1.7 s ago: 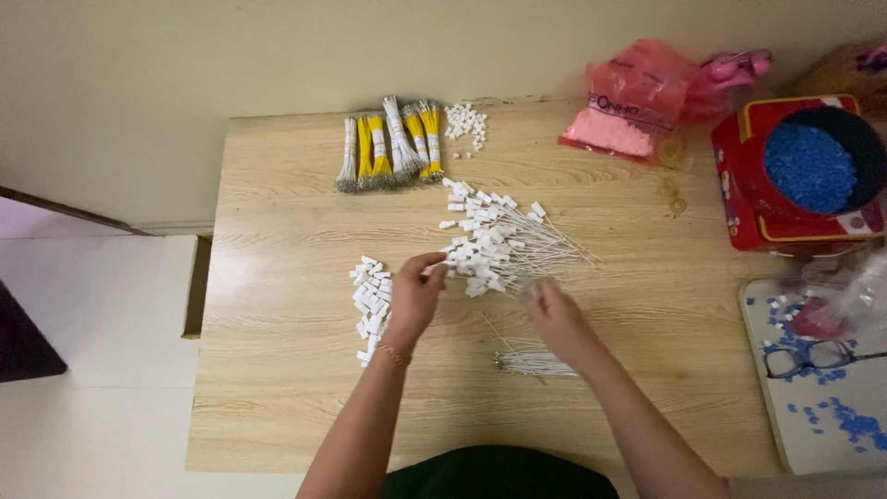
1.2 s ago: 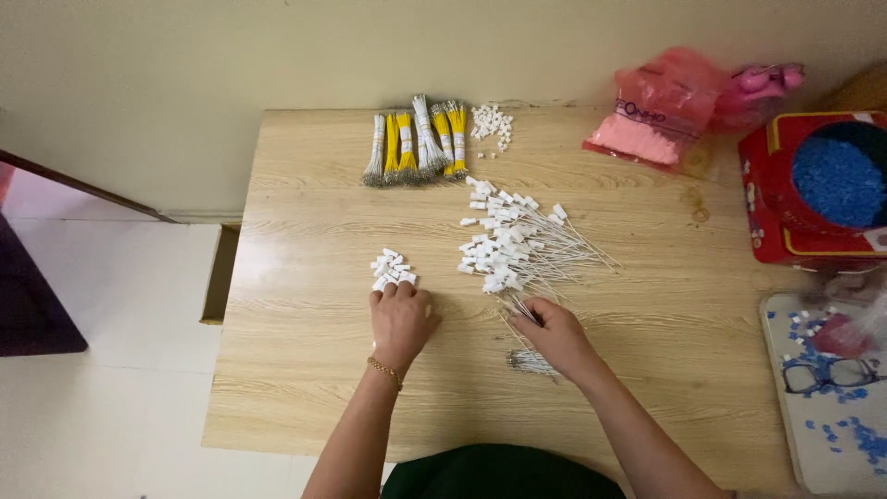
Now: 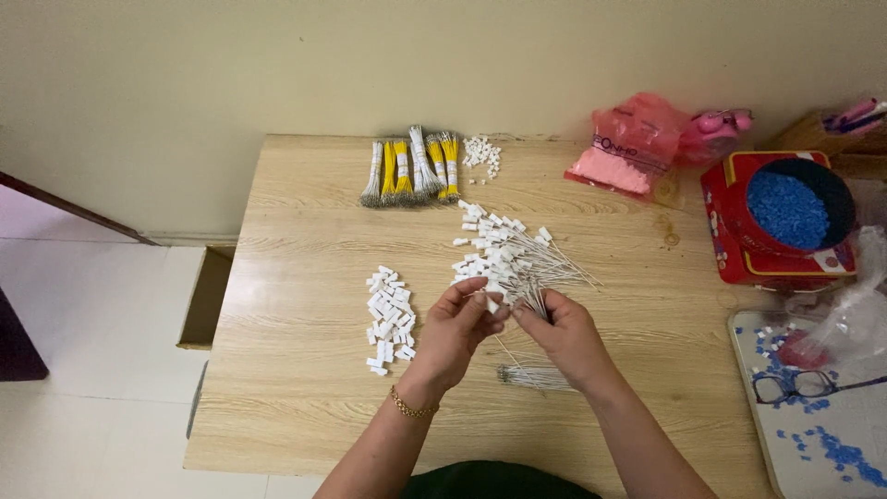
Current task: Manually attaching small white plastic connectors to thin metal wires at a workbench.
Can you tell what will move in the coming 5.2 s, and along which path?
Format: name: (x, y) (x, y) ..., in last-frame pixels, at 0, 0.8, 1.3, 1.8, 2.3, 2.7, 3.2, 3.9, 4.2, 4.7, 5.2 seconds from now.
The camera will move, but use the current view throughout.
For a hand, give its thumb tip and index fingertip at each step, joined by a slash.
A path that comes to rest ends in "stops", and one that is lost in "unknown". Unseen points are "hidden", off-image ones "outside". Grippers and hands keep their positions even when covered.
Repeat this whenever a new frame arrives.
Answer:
bunch of thin white wires: (534, 299) (528, 303) (528, 302) (528, 302) (524, 300) (521, 290) (532, 270) (524, 294) stops
left hand: (479, 293)/(484, 283) (481, 301)/(484, 280) (482, 303)/(488, 282) (483, 307)/(491, 289) (493, 305)/(505, 285) (447, 282)/(453, 264) (393, 285)/(391, 277) (490, 299)/(494, 290) (488, 295)/(494, 293) (474, 292)/(481, 276) (485, 302)/(497, 286)
right hand: (516, 316)/(519, 313) (516, 317)/(519, 313) (514, 319)/(520, 315) (519, 317)/(521, 314) (517, 310)/(519, 308) (515, 300)/(514, 298) (529, 280)/(524, 266) (516, 306)/(517, 300) (520, 308)/(521, 302) (514, 308)/(515, 314) (519, 309)/(520, 312)

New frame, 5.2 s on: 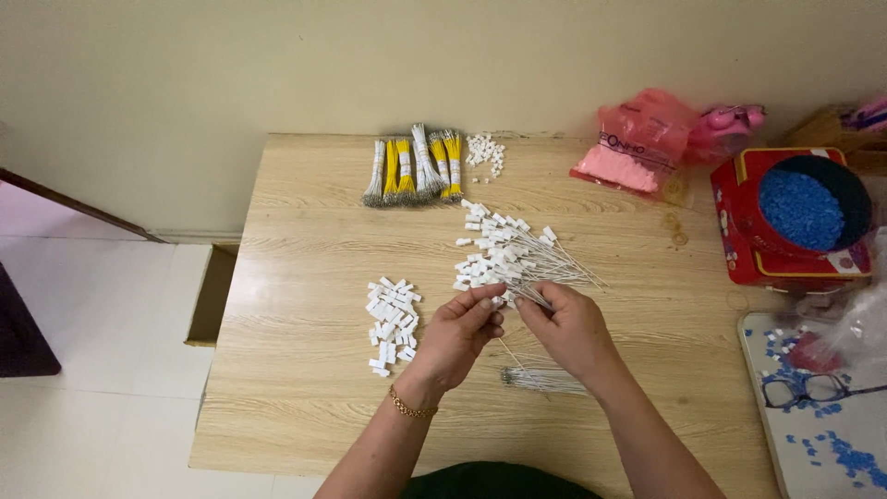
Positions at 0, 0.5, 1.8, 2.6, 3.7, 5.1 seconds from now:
left hand: (489, 301)/(500, 286) (484, 289)/(498, 292) (440, 289)/(436, 282) (503, 302)/(504, 299) (499, 295)/(502, 298) (494, 302)/(498, 290)
right hand: (522, 308)/(524, 311) (525, 307)/(520, 311) (527, 291)/(522, 283) (527, 309)/(523, 302) (517, 306)/(520, 306) (516, 314)/(519, 310)

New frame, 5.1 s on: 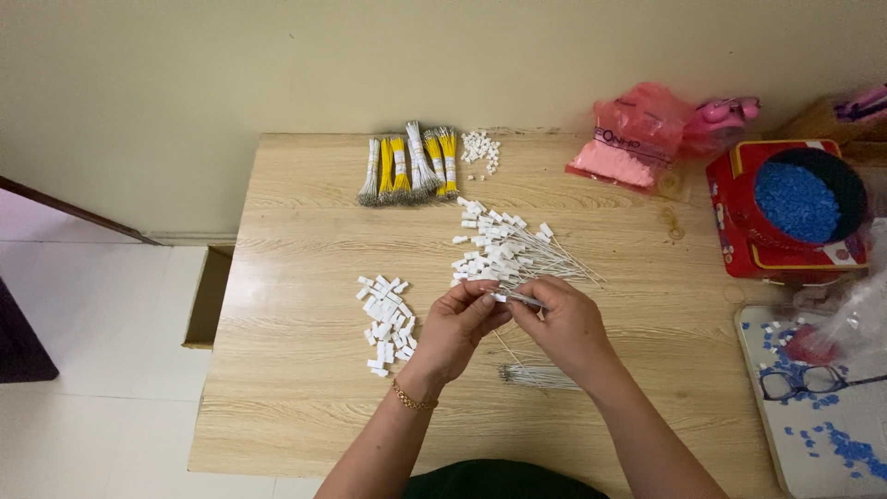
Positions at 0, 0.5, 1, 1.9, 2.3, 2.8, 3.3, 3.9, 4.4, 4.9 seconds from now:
left hand: (490, 298)/(494, 285) (491, 296)/(492, 286) (414, 291)/(407, 277) (487, 290)/(489, 286) (487, 294)/(494, 285) (476, 287)/(488, 283) (474, 286)/(487, 286) (478, 291)/(486, 293) (396, 283)/(388, 281) (456, 281)/(461, 265)

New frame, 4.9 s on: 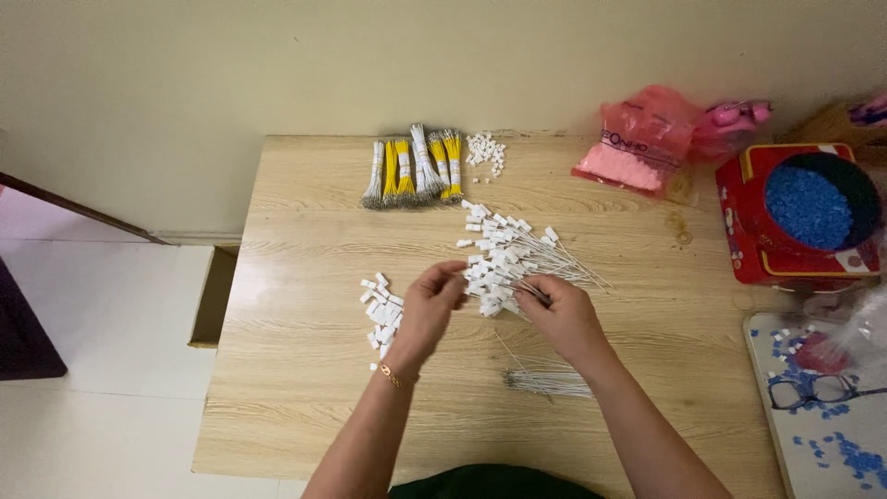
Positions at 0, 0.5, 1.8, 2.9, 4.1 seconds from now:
left hand: (460, 281)/(465, 265) (482, 285)/(487, 272) (481, 285)/(480, 280) (383, 278)/(368, 281) (489, 297)/(494, 295)

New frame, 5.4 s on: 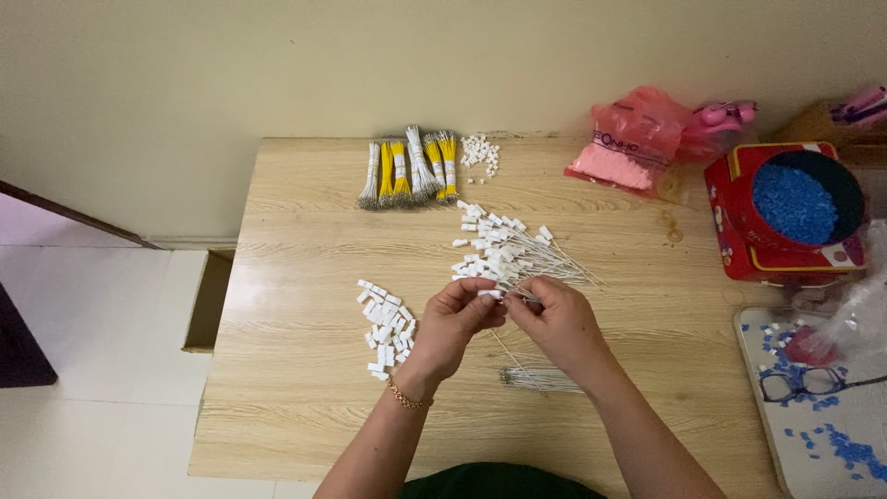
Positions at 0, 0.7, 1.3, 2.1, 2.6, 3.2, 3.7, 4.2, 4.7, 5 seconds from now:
bunch of thin white wires: (520, 294) (506, 289) (521, 285) (523, 294) (527, 294) (525, 289) (512, 292) (501, 285) (517, 289) (526, 295)
left hand: (486, 298)/(488, 286) (474, 291)/(470, 267) (369, 293)/(367, 282) (488, 294)/(491, 291) (480, 299)/(482, 285) (481, 296)/(483, 283) (483, 297)/(485, 285) (445, 282)/(440, 263) (388, 294)/(372, 290) (402, 286)/(401, 270)
right hand: (509, 304)/(514, 304) (507, 301)/(503, 301) (516, 292)/(515, 287) (509, 307)/(507, 296) (513, 302)/(509, 294) (513, 300)/(509, 301) (504, 301)/(501, 301) (502, 294)/(497, 291) (514, 297)/(515, 293) (510, 303)/(509, 295)

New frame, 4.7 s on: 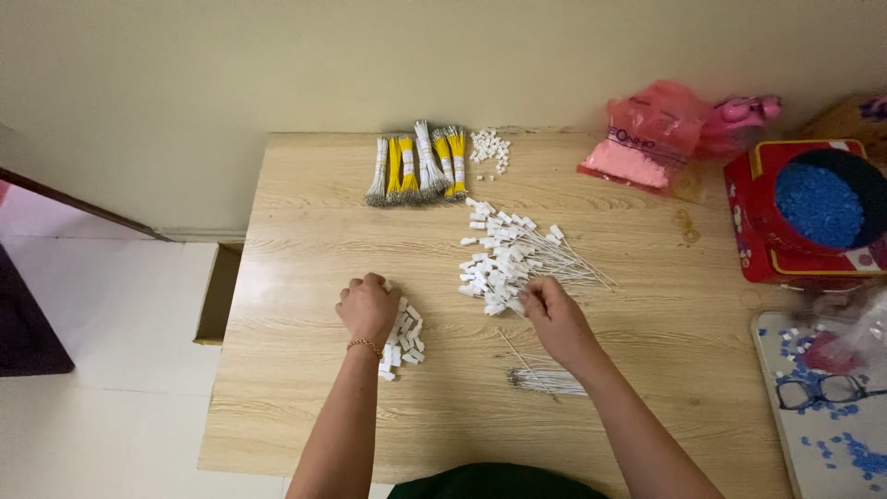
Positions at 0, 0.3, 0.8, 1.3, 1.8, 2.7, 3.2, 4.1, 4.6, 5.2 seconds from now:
bunch of thin white wires: (528, 291) (538, 298) (534, 301) (532, 303) (525, 307) (519, 307) (503, 302) (522, 298) stops
white plastic connector: hidden hidden hidden hidden hidden hidden hidden (446, 288) (487, 294) (488, 301)
left hand: (397, 292)/(381, 288) (411, 286)/(411, 269) (494, 297)/(497, 284) (477, 285)/(482, 277) (485, 288)/(485, 295) (493, 291)/(486, 301) (486, 287)/(482, 294) (446, 301)/(444, 291) (471, 286)/(493, 284) (471, 288)/(491, 291)
right hand: (524, 300)/(526, 296) (521, 307)/(519, 298) (515, 311)/(511, 303) (514, 313)/(516, 306) (510, 312)/(512, 305) (513, 314)/(511, 311) (504, 309)/(503, 309) (514, 307)/(515, 299) stops

